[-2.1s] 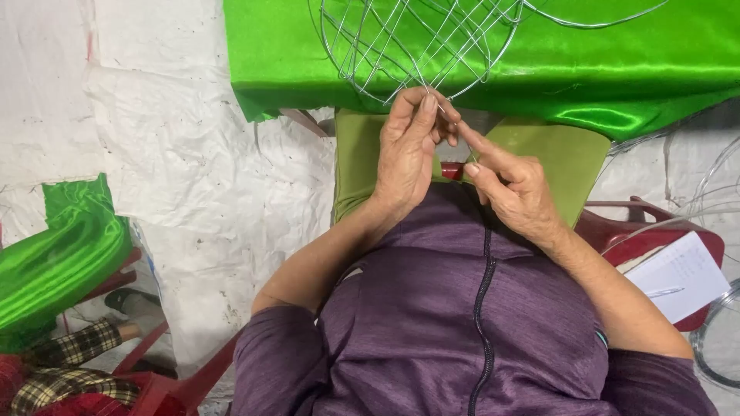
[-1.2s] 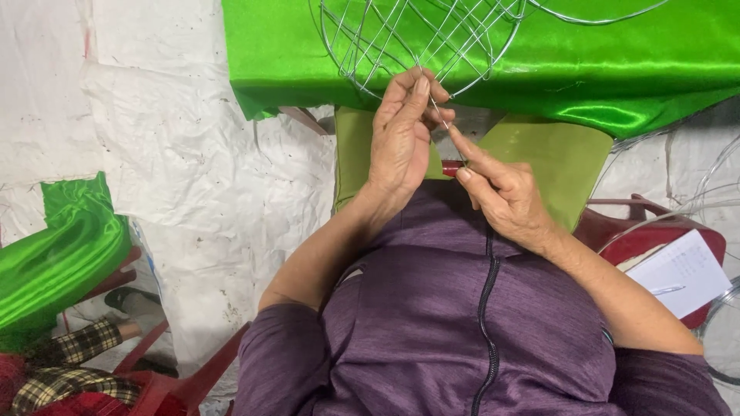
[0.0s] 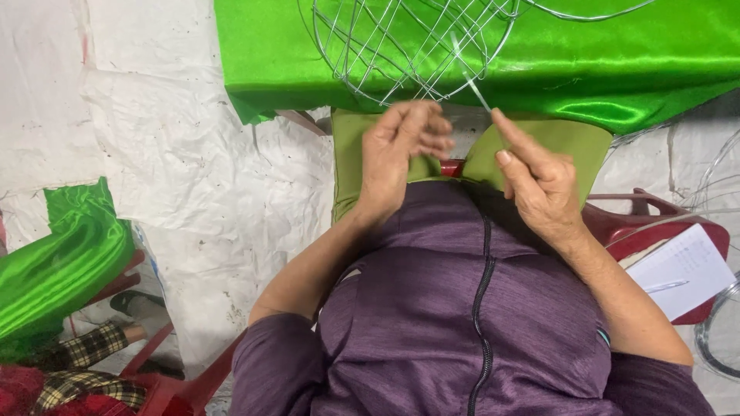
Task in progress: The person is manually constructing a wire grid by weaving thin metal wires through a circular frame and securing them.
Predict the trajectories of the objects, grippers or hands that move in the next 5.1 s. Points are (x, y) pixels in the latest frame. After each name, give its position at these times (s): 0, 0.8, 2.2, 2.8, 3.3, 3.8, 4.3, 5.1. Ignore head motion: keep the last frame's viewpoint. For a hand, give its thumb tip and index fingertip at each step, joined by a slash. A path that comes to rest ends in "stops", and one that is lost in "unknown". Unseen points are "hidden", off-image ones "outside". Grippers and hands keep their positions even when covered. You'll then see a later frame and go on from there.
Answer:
round wire grid frame: (414, 29) (412, 32) (434, 24) (438, 26) (429, 31) (425, 35) outside outside
thin metal wire strand: (489, 111) (486, 123) (495, 123) (493, 123) (486, 124) (480, 130) (510, 115) (488, 110)
left hand: (417, 107)/(433, 105) (415, 102)/(421, 81) (425, 117)/(433, 92) (426, 121)/(434, 100) (417, 110)/(422, 89) (426, 99)/(435, 85) (442, 80)/(466, 36) (423, 65)/(431, 21)
right hand: (502, 155)/(497, 115) (498, 158)/(491, 130) (510, 161)/(507, 132) (505, 162)/(504, 130) (501, 155)/(490, 129) (494, 156)/(482, 136) (520, 158)/(519, 121) (502, 152)/(498, 116)

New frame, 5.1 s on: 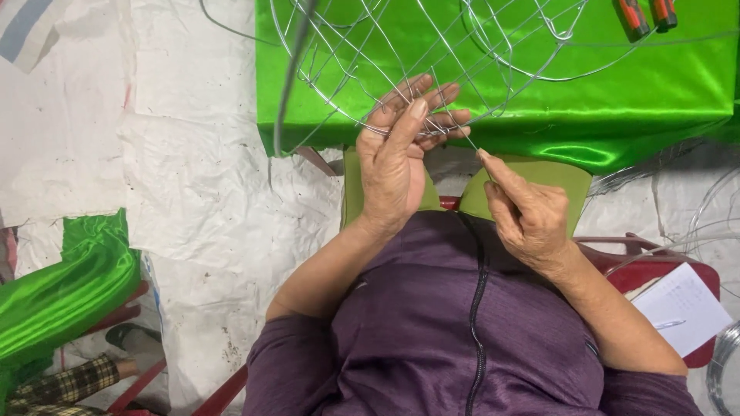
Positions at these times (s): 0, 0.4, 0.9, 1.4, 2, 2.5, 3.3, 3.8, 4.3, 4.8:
round wire grid frame: (422, 40) (419, 45) (410, 44) outside outside outside outside outside outside outside
thin metal wire strand: (476, 149) (476, 145) (489, 156) (512, 124) (512, 104) (541, 82) (525, 80) (523, 97) (520, 84) (518, 86)
left hand: (419, 110)/(425, 77) (422, 108)/(428, 75) (422, 106)/(426, 71) (426, 81)/(430, 51) (445, 55)/(448, 9) (473, 27)/outside (472, 49)/outside (471, 50)/outside (468, 47)/outside (453, 33)/outside
right hand: (491, 186)/(485, 154) (490, 184)/(484, 151) (506, 193)/(500, 164) (525, 164)/(518, 132) (525, 145)/(518, 106) (550, 125)/(543, 77) (531, 110)/(535, 74) (517, 106)/(533, 69) (523, 97)/(528, 67) (526, 116)/(526, 87)

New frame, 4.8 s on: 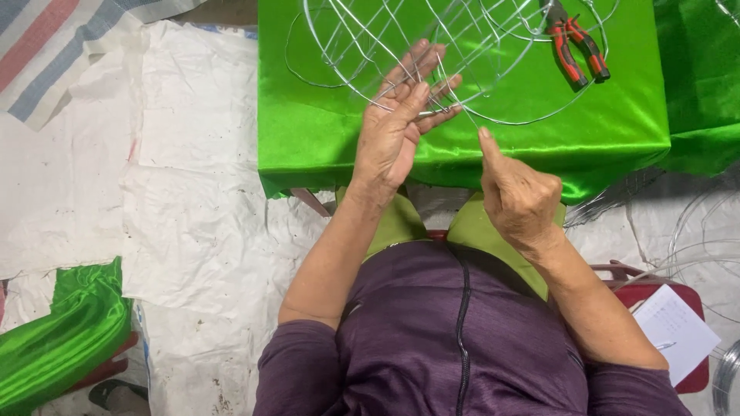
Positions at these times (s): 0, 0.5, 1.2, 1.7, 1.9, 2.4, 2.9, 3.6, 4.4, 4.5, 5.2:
round wire grid frame: (422, 32) (422, 30) (464, 41) (453, 38) (444, 39) (443, 41) (449, 43) (444, 46) (442, 49) (443, 51) (441, 58)
thin metal wire strand: (479, 129) (486, 149) (491, 136) (493, 145) (488, 146) (487, 150) (481, 133) (477, 135) (478, 142) (478, 144) (473, 147)
left hand: (424, 90)/(421, 46) (403, 83)/(408, 46) (441, 108)/(444, 61) (433, 103)/(432, 55) (424, 96)/(425, 47) (429, 101)/(425, 51) (451, 113)/(441, 61) (447, 117)/(437, 65) (445, 124)/(435, 74) (444, 125)/(433, 73) (440, 125)/(426, 77)
right hand: (490, 154)/(484, 129) (500, 168)/(493, 150) (498, 163)/(495, 136) (502, 178)/(499, 148) (497, 180)/(494, 149) (490, 172)/(487, 138) (488, 129)/(482, 98) (483, 122)/(479, 85) (479, 129)/(465, 95) (477, 128)/(465, 94) (475, 134)/(460, 98)

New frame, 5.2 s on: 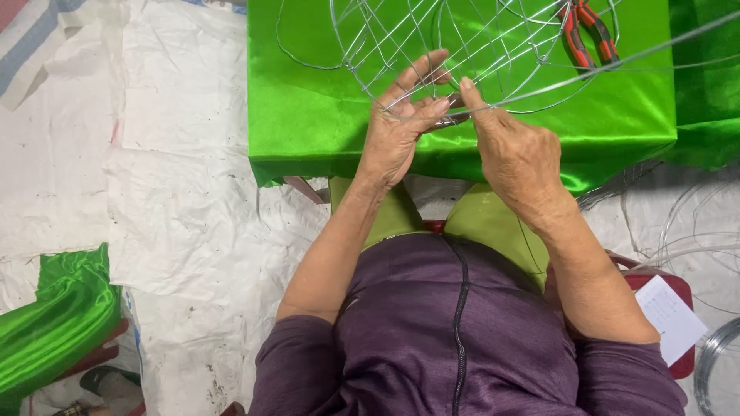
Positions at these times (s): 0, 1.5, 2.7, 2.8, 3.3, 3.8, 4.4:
round wire grid frame: (451, 35) (442, 38) (430, 38) (424, 39) (441, 41) (431, 39) (435, 42)
thin metal wire strand: (480, 133) (478, 146) (477, 146) (479, 155) (495, 146) (476, 152) (471, 167)
left hand: (446, 108)/(433, 56) (450, 102)/(432, 44) (438, 90)/(417, 46) (439, 90)/(415, 43) (428, 93)/(417, 42) (428, 89)/(410, 42) (434, 95)/(414, 50)
right hand: (482, 118)/(469, 80) (475, 135)/(462, 129) (469, 153)/(463, 121) (470, 163)/(470, 136) (504, 157)/(492, 142) (472, 165)/(466, 131) (469, 183)/(468, 145)

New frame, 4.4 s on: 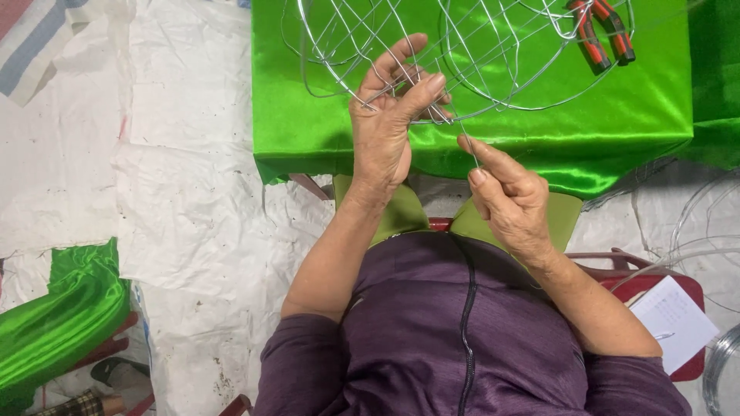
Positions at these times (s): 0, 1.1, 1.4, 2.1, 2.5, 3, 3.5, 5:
round wire grid frame: (439, 32) (432, 43) (437, 44) (444, 49) (449, 49) (451, 51) (442, 51) (423, 45)
thin metal wire strand: (476, 163) (480, 153) (487, 156) (489, 160) (490, 160) (492, 163) (487, 150) (479, 152)
left hand: (438, 89)/(418, 40) (435, 96)/(420, 56) (435, 102)/(418, 61) (441, 111)/(427, 70) (448, 114)/(434, 73) (449, 117)/(440, 79) (438, 111)/(430, 85) (434, 93)/(410, 53)
right hand: (474, 179)/(474, 140) (477, 115)/(463, 82) (486, 121)/(460, 89) (494, 132)/(464, 92) (495, 135)/(466, 92) (496, 140)/(467, 99) (481, 126)/(483, 90) (471, 159)/(463, 134)

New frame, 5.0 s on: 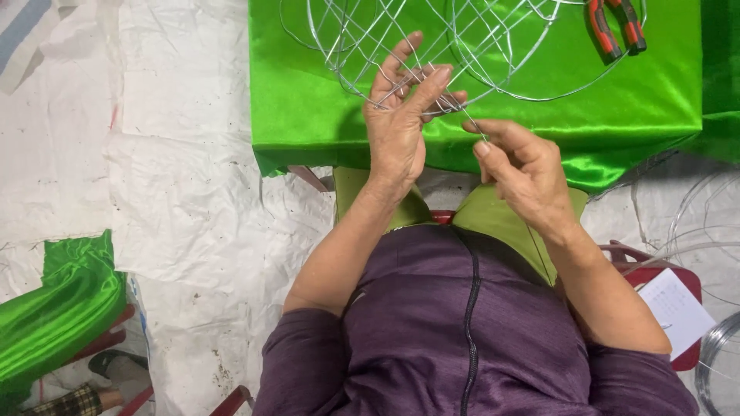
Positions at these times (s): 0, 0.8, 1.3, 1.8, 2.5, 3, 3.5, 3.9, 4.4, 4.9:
round wire grid frame: (431, 29) (425, 30) (408, 27) (406, 28) (404, 31) (420, 2) outside outside outside outside
thin metal wire strand: (486, 143) (497, 130) (487, 115) (486, 114) (490, 129) (492, 133) (511, 123) (520, 101) (481, 119) (467, 73)
left hand: (442, 80)/(416, 37) (442, 87)/(413, 31) (394, 80)/(398, 28) (425, 85)/(397, 34) (422, 83)/(395, 34) (438, 74)/(411, 21) (463, 45)/outside (455, 28)/outside (454, 39)/outside (452, 37)/outside
right hand: (478, 151)/(469, 124) (492, 121)/(490, 94) (486, 114)/(493, 75) (463, 54)/(460, 39) (487, 134)/(486, 114) (486, 84)/(507, 70) (506, 97)/(538, 45) (517, 93)/(524, 58) (488, 27)/outside outside

